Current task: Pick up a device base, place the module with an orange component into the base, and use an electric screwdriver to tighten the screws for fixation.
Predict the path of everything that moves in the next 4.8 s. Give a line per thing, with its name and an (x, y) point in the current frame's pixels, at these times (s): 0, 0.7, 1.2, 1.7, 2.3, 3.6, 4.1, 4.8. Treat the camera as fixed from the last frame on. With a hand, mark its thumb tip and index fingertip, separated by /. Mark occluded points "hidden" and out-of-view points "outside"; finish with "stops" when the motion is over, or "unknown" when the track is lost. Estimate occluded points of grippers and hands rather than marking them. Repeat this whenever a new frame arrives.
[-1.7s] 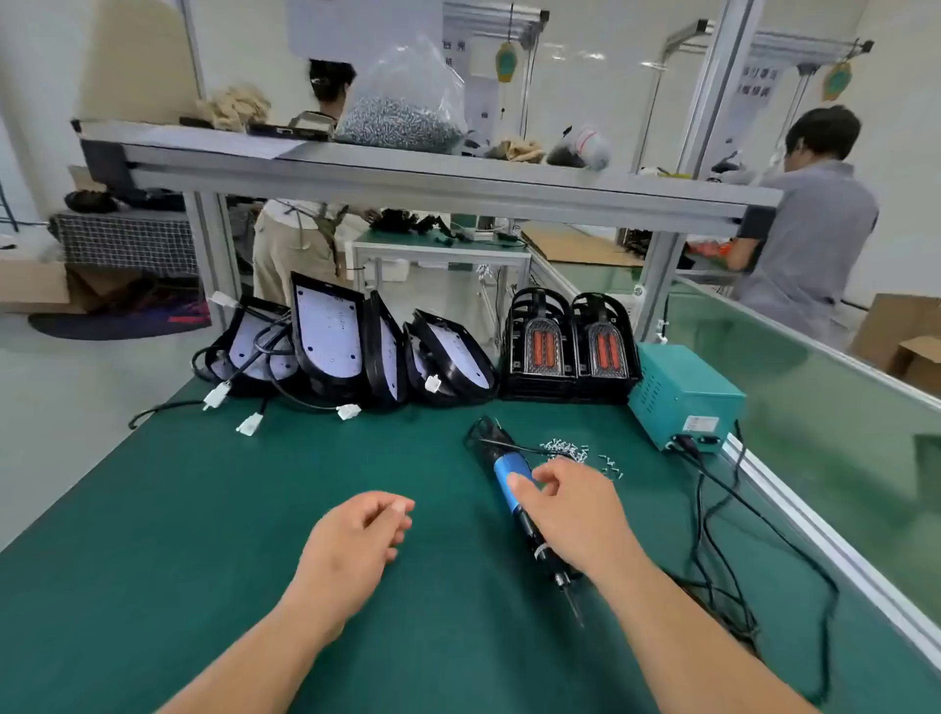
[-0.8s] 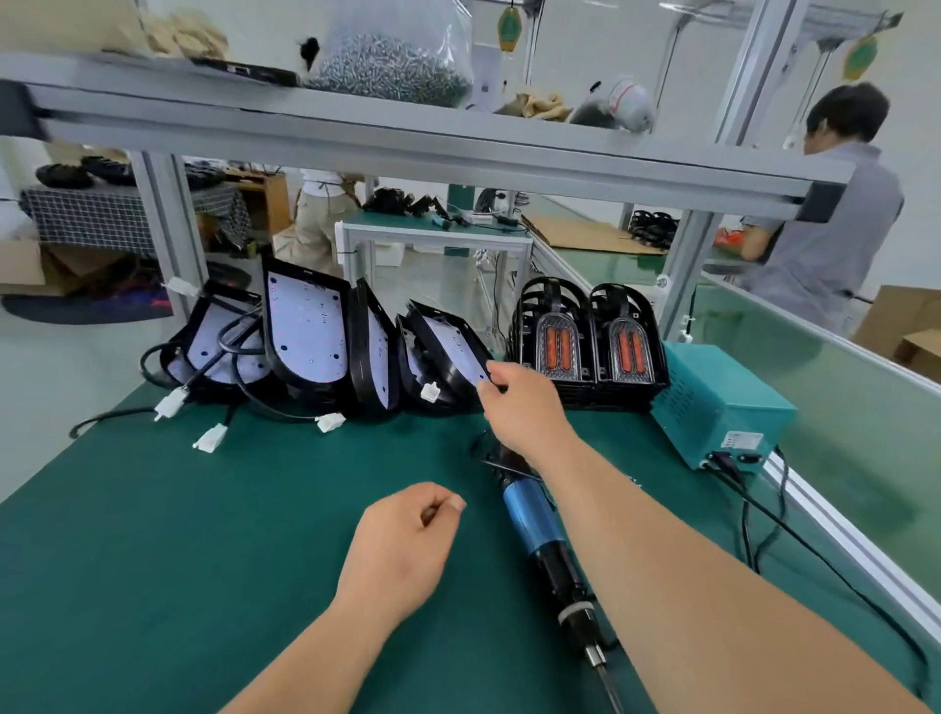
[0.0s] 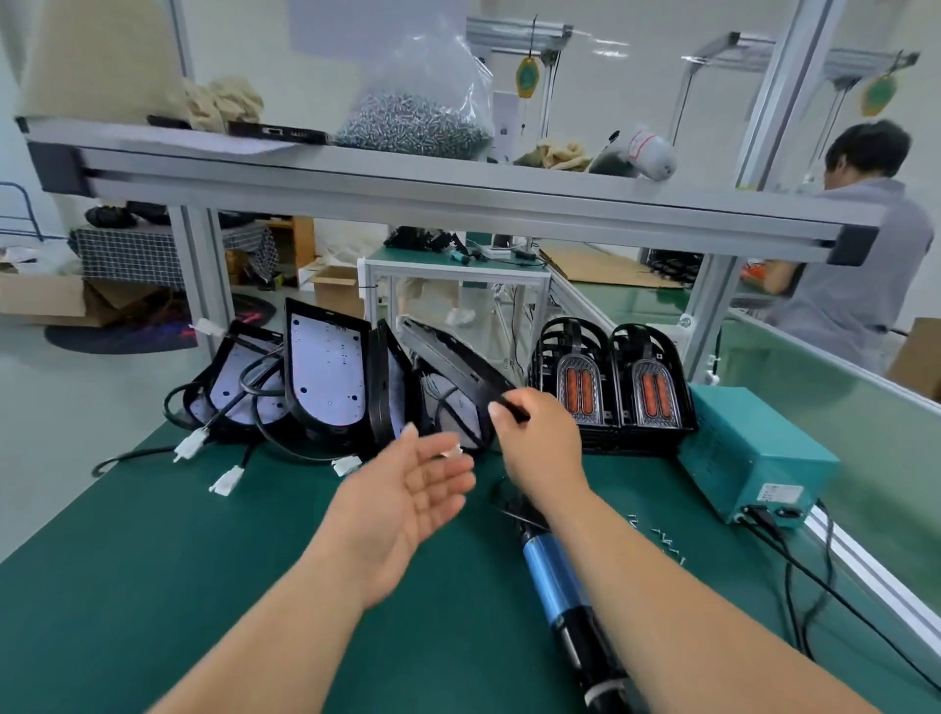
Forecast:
black device base with white LED board and cable: (460, 368) (425, 627) (445, 692) (447, 689) (447, 689) (409, 691) (429, 651) (422, 592)
black module with two orange strips: (575, 383) (575, 383) (575, 383) (570, 375) (568, 349) (400, 710) (411, 652) (416, 573)
left hand: (411, 429)/(457, 448) (365, 516)/(413, 572) (349, 564)/(380, 532) (294, 558)/(341, 510) (290, 551)/(334, 509) (349, 657)/(306, 542) (386, 582)/(405, 579) (435, 564)/(416, 536)
right hand: (496, 403)/(500, 402) outside (550, 425)/(555, 425) (543, 373)/(577, 332) (546, 338)/(606, 274) (441, 702)/(469, 686) (424, 526)/(456, 585) (489, 508)/(468, 518)

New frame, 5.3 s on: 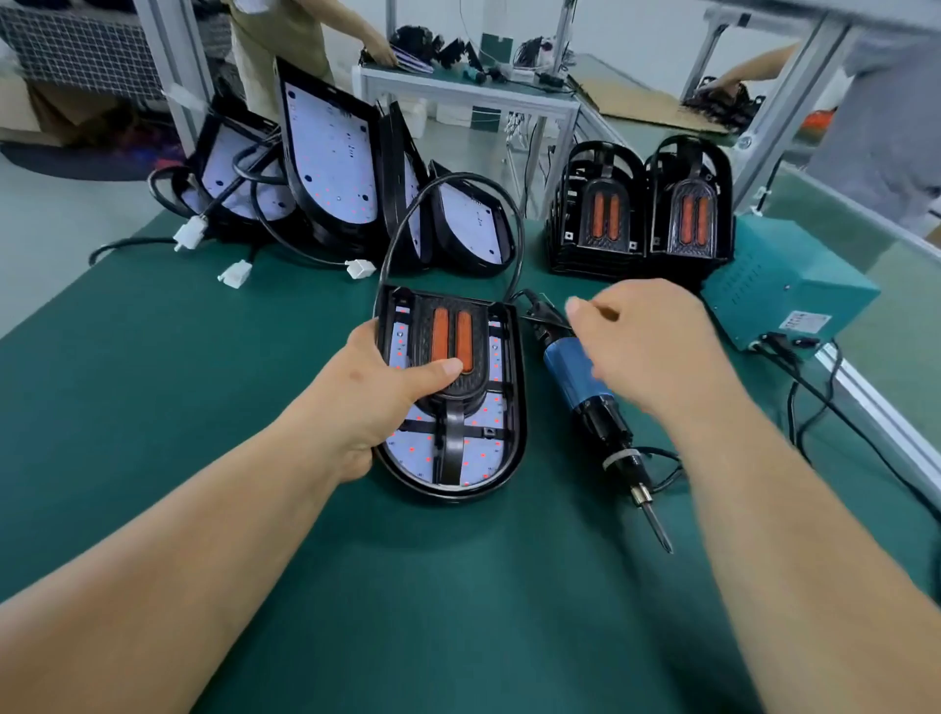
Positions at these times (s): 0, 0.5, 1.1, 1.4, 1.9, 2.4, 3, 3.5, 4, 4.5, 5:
black device base with white LED board and cable: (450, 395) (455, 404) (490, 426) stops
black module with two orange strips: (451, 368) (458, 376) (508, 397) (508, 397) (508, 397) (508, 397) (508, 397) (508, 397) (508, 397) (494, 390) (491, 389)
blue and black electric screwdriver: (584, 386) (612, 362) (783, 350) (800, 359) (813, 361) (843, 368) (848, 362) (871, 352) (848, 343) (719, 271) (687, 260)
small silver screw: hidden hidden hidden hidden hidden (626, 351) (619, 355) (616, 359) (600, 362) (527, 353) (526, 356)
left hand: (460, 365)/(430, 336) (471, 380)/(431, 336) (564, 298)/(566, 289) (635, 371)/(631, 367) (632, 368)/(621, 376) (634, 344)/(651, 350) (633, 351)/(638, 354) (622, 358)/(627, 361) (544, 234)/(507, 175) (496, 395)/(458, 347) (479, 385)/(464, 349)
right hand: (565, 292)/(602, 350) (572, 356)/(593, 366) (802, 302)/(783, 301) (814, 312)/(788, 303) (838, 322)/(808, 310) (876, 326)/(852, 339) (881, 318)/(858, 326) (904, 307)/(892, 318) (870, 292)/(867, 296) (713, 215)/(726, 212) (671, 210)/(685, 205)

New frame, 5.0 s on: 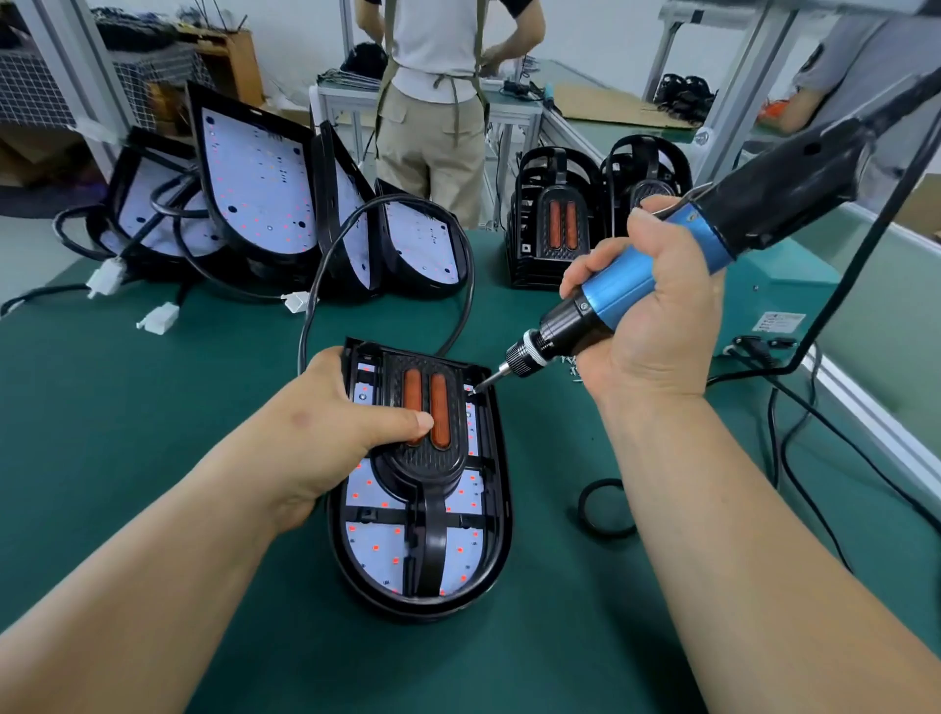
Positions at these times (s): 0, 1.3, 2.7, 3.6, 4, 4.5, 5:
black module with two orange strips: (423, 442) (425, 442) (427, 441) (432, 442) (494, 441) stops
blue and black electric screwdriver: (625, 284) (613, 293) (612, 296) (635, 315) (799, 345) (794, 358) (795, 355)
left hand: (425, 428)/(409, 385) (431, 429)/(401, 381) (427, 427)/(401, 381) (428, 433)/(404, 389) (467, 323)/(440, 257) (566, 370)/(560, 372) (591, 326)/(600, 338)
right hand: (615, 220)/(630, 214) (599, 236)/(628, 224) (596, 243)/(626, 246) (636, 256)/(664, 253) (851, 289)/(831, 315) (838, 303)/(820, 326) (843, 303)/(818, 323)

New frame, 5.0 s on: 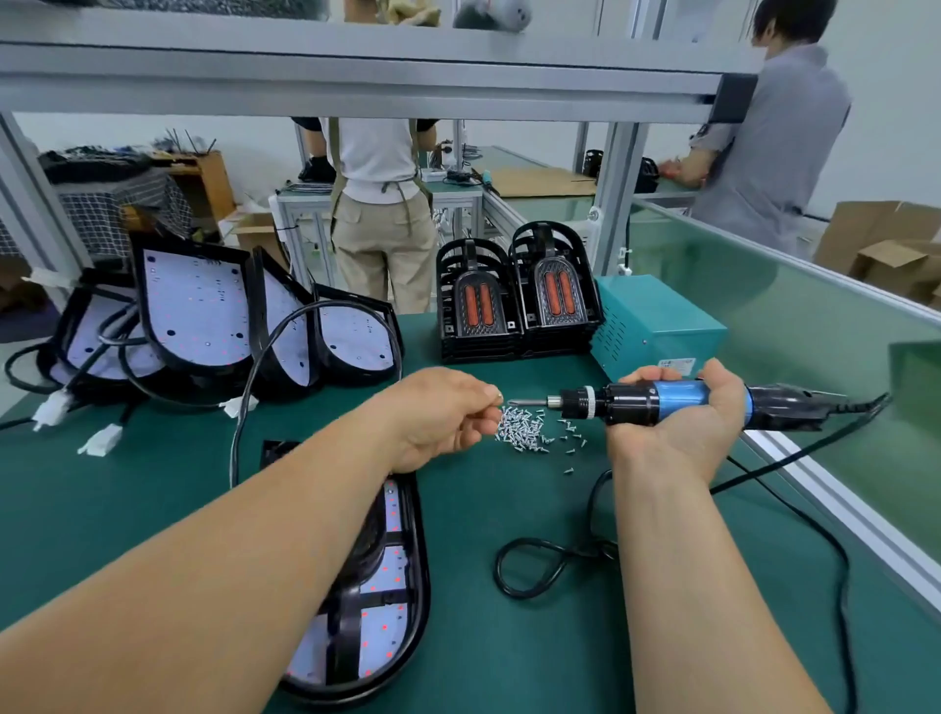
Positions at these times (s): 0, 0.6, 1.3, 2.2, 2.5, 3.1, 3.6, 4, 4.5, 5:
black device base with white LED board and cable: (348, 567) (348, 567) (348, 567) (359, 558) (362, 558) (365, 558) (368, 556) stops
black module with two orange strips: (360, 537) (360, 537) (360, 537) (302, 530) (309, 528) (323, 527) (329, 526) (347, 525) stops
blue and black electric screwdriver: (669, 400) (655, 395) (646, 390) (429, 345) (407, 349) (380, 343) (372, 342) (357, 344) stops
small silver screw: (503, 402) (490, 410) (483, 419) (309, 458) (306, 464) stops
left hand: (496, 397)/(502, 407) (484, 407)/(489, 420) (456, 369)/(462, 380) (338, 533)/(339, 493) (340, 533)/(337, 493) stops
right hand: (694, 352)/(681, 371) (676, 346)/(670, 364) (664, 340)/(657, 357) (417, 291)/(431, 291) (389, 298)/(410, 289) (350, 292)/(377, 275) (339, 291)/(370, 274) (319, 289)/(360, 271) stops

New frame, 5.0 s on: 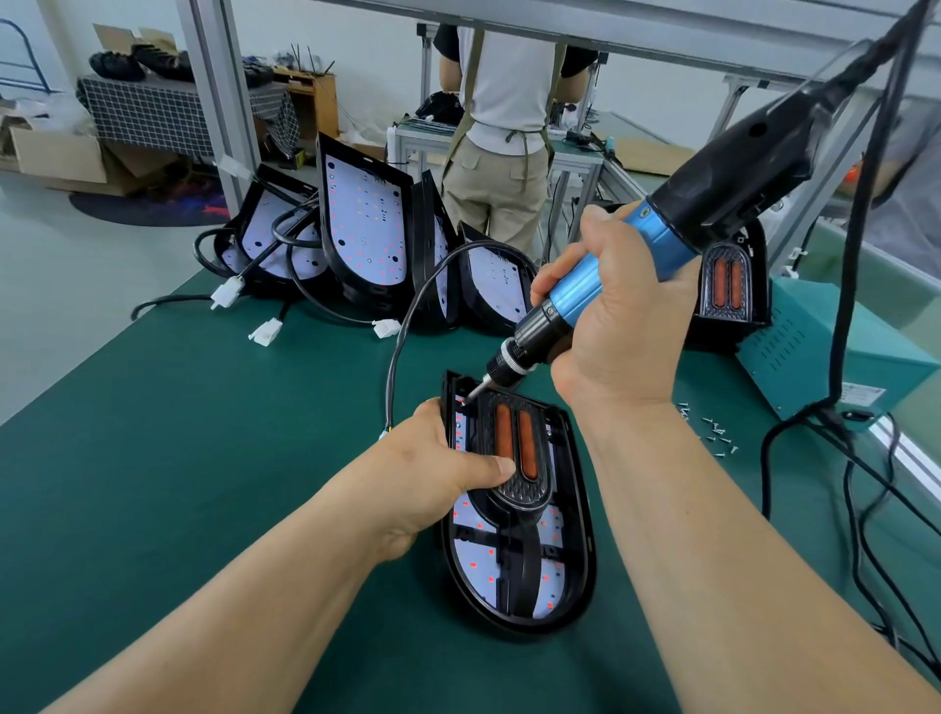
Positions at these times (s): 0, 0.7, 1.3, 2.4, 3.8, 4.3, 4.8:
black device base with white LED board and cable: (516, 504) (517, 505) (517, 478) stops
black module with two orange strips: (515, 473) (518, 477) (552, 451) (622, 483) stops
blue and black electric screwdriver: (585, 284) (589, 287) (821, 430) (836, 441) (847, 440) (842, 434) (824, 424)
small silver screw: hidden hidden hidden hidden (658, 424) (648, 430) (612, 446)
left hand: (515, 473)/(492, 436) (503, 479)/(490, 444) (511, 379)/(453, 313) (636, 386)/(638, 410) (655, 418)/(663, 396) (647, 426)/(649, 407) (608, 519)/(541, 358)
right hand: (576, 218)/(606, 222) (580, 229)/(605, 224) (855, 373)/(849, 394) (871, 391)/(846, 402) (902, 397)/(864, 401) (882, 386)/(875, 399) (855, 369)/(843, 384)

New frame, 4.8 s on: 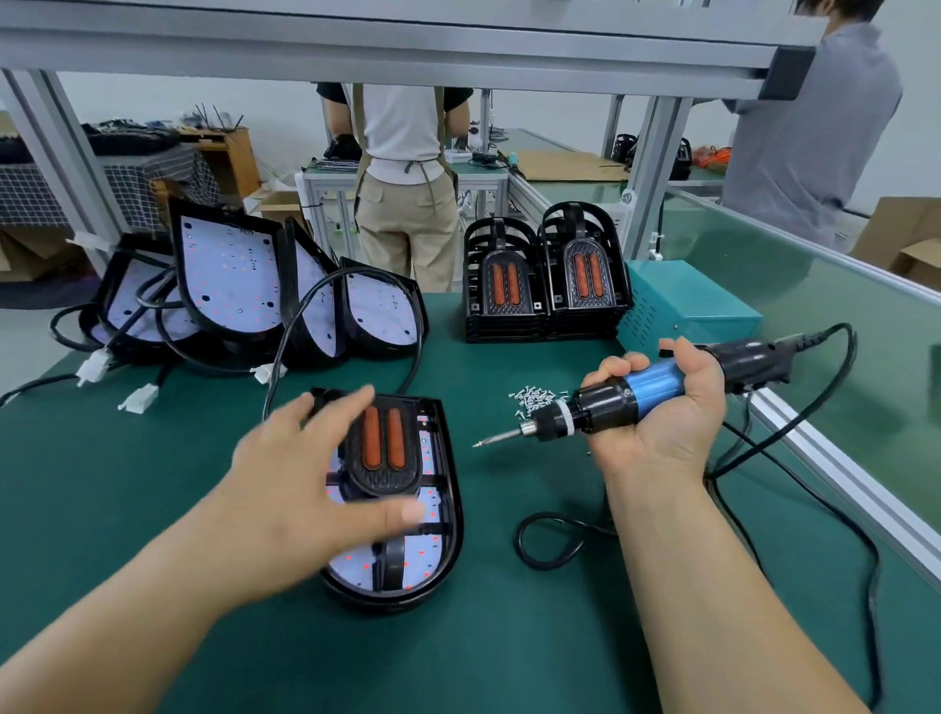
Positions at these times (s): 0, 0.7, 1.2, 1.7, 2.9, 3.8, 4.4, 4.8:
black device base with white LED board and cable: (385, 498) (395, 465) stops
black module with two orange strips: (385, 465) (378, 443) (372, 445) (360, 447) (359, 443) (392, 433) stops
blue and black electric screwdriver: (647, 389) (567, 391) (549, 385) (475, 422) (670, 384) (686, 407) (683, 406) (675, 401)
small silver screw: (478, 445) (434, 489) (426, 497) (383, 505) hidden hidden hidden hidden
small silver screw: hidden hidden hidden hidden hidden hidden (507, 383) (507, 404)
left hand: (422, 516)/(383, 376) (430, 545)/(378, 383) (430, 546)/(379, 382) (432, 539)/(383, 385) (432, 537)/(379, 376) (498, 397)/(504, 401) (507, 375)/(506, 372) (500, 408)/(518, 391)
right hand: (660, 336)/(653, 350) (562, 340)/(573, 334) (539, 335)/(549, 324) (454, 369)/(475, 333) (695, 326)/(691, 347) (705, 359)/(694, 379) (704, 358)/(695, 380) (694, 353)/(682, 373)

